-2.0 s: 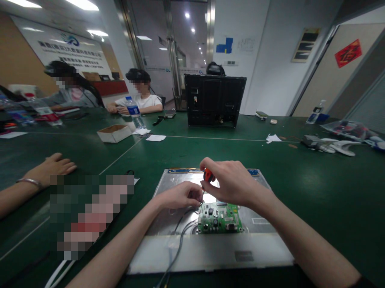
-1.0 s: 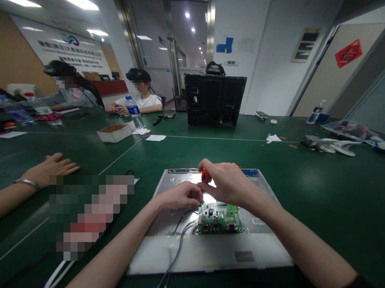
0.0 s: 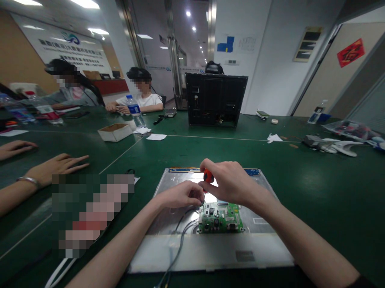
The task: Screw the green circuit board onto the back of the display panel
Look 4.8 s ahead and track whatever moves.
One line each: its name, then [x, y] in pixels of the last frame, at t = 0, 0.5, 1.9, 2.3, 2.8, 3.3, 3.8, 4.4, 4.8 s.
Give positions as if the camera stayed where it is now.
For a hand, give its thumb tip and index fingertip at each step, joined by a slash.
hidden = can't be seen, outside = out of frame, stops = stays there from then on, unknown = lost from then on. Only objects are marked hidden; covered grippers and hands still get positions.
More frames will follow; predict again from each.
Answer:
orange-handled screwdriver: [207, 180] [207, 180] [204, 180] [204, 179] [204, 179] [204, 178] [206, 177] [207, 174] [213, 170]
left hand: [157, 207]/[156, 205] [156, 207]/[156, 206] [155, 207]/[156, 207] [155, 207]/[158, 207] [155, 207]/[156, 208] [154, 207]/[157, 207] [155, 207]/[157, 206] [155, 206]/[156, 204] [155, 188]/[154, 187]
right hand: [159, 184]/[158, 175] [159, 184]/[158, 175] [155, 186]/[155, 176] [157, 184]/[155, 174] [157, 185]/[154, 173] [156, 184]/[156, 173] [158, 182]/[158, 171] [159, 181]/[159, 170] [163, 175]/[165, 164]

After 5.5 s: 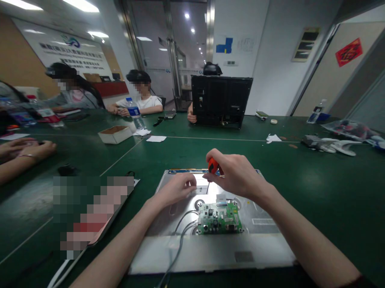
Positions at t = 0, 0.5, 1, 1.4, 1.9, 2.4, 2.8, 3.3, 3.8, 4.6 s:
orange-handled screwdriver: [212, 170] [220, 182] [217, 188] [215, 195] [208, 200] [202, 205] [201, 207] stops
left hand: [151, 189]/[151, 191] [148, 222]/[153, 226] [152, 230]/[157, 235] [149, 231]/[157, 236] [153, 232]/[157, 232] [152, 233]/[158, 235] [151, 232]/[158, 234] [151, 233]/[158, 231] [150, 233]/[156, 234] [150, 232]/[156, 234]
right hand: [162, 177]/[164, 166] [166, 193]/[166, 175] [165, 200]/[164, 182] [162, 207]/[159, 190] [160, 213]/[155, 196] [157, 217]/[148, 203] [154, 220]/[149, 206] [153, 220]/[148, 207] [158, 220]/[146, 206] [156, 219]/[150, 209]

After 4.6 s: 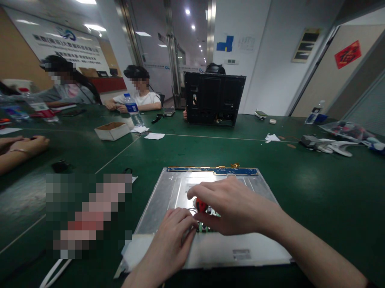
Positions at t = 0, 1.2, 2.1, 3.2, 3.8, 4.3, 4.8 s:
right hand: [155, 217]/[149, 207] [159, 219]/[150, 208] [155, 218]/[152, 210] [164, 219]/[157, 212] [162, 226]/[156, 213] [158, 230]/[156, 217] [156, 221]/[155, 213]

